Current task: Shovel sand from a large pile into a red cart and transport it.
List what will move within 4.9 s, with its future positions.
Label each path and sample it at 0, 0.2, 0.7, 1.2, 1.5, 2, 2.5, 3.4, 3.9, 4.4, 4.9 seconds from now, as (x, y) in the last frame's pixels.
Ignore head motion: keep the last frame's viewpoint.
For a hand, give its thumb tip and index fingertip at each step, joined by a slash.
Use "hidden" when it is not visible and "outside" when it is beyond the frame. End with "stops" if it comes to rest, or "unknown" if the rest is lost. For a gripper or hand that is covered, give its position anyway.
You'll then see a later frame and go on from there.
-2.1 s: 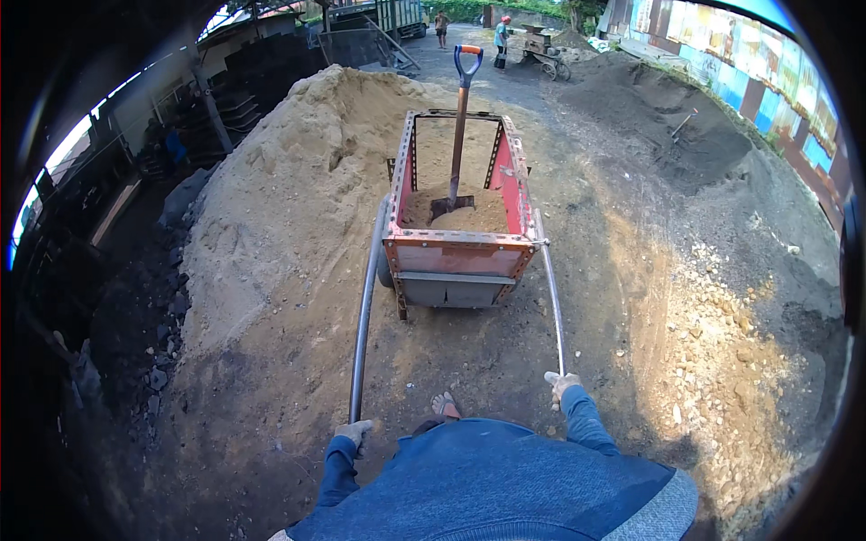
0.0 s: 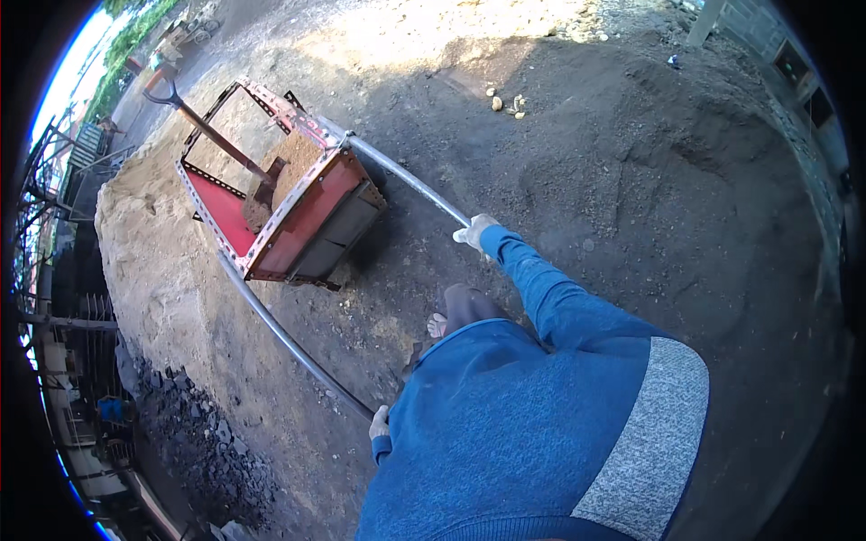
red metal cart with sand and shovel: (287, 196) (302, 217) (349, 270) (407, 334) (467, 364) (528, 437) (602, 478) (663, 524) (678, 531) outside outside
left hand: (379, 405)/(386, 411) (409, 420)/(415, 425) (440, 458)/(445, 466) (494, 491)/(499, 496) (512, 509)/(516, 514) (549, 534)/(551, 537) outside outside outside outside outside
right hand: (453, 235)/(469, 231) (481, 247)/(497, 240) (529, 308)/(540, 300) (590, 352)/(597, 343) (612, 379)/(619, 371) (645, 410)/(643, 406) (679, 449)/(681, 437) (708, 483)/(709, 474) (714, 492)/(715, 482) (713, 517)/(715, 515) (711, 532)/(713, 530)

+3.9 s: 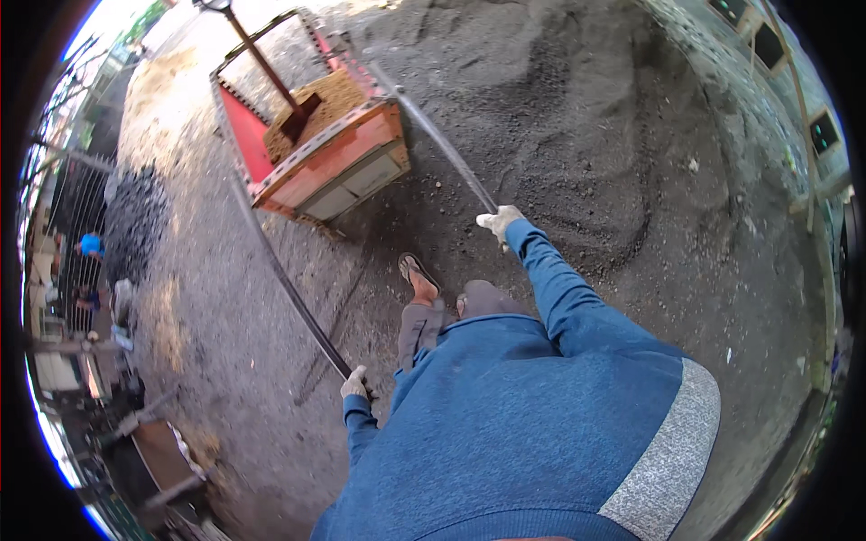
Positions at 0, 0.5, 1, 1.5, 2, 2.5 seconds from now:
red metal cart with sand and shovel: (315, 133) (317, 196) (323, 281) (330, 336) (321, 354) (346, 283)
left hand: (360, 370)/(363, 380) (370, 422)/(371, 432) (377, 469)/(377, 476) (366, 500)/(366, 504) (305, 500)/(312, 510) (241, 441)/(253, 458)
right hand: (477, 222)/(491, 224) (506, 311)/(516, 317) (524, 380)/(534, 383) (520, 447)/(528, 448) (473, 508)/(476, 508) (421, 489)/(419, 492)

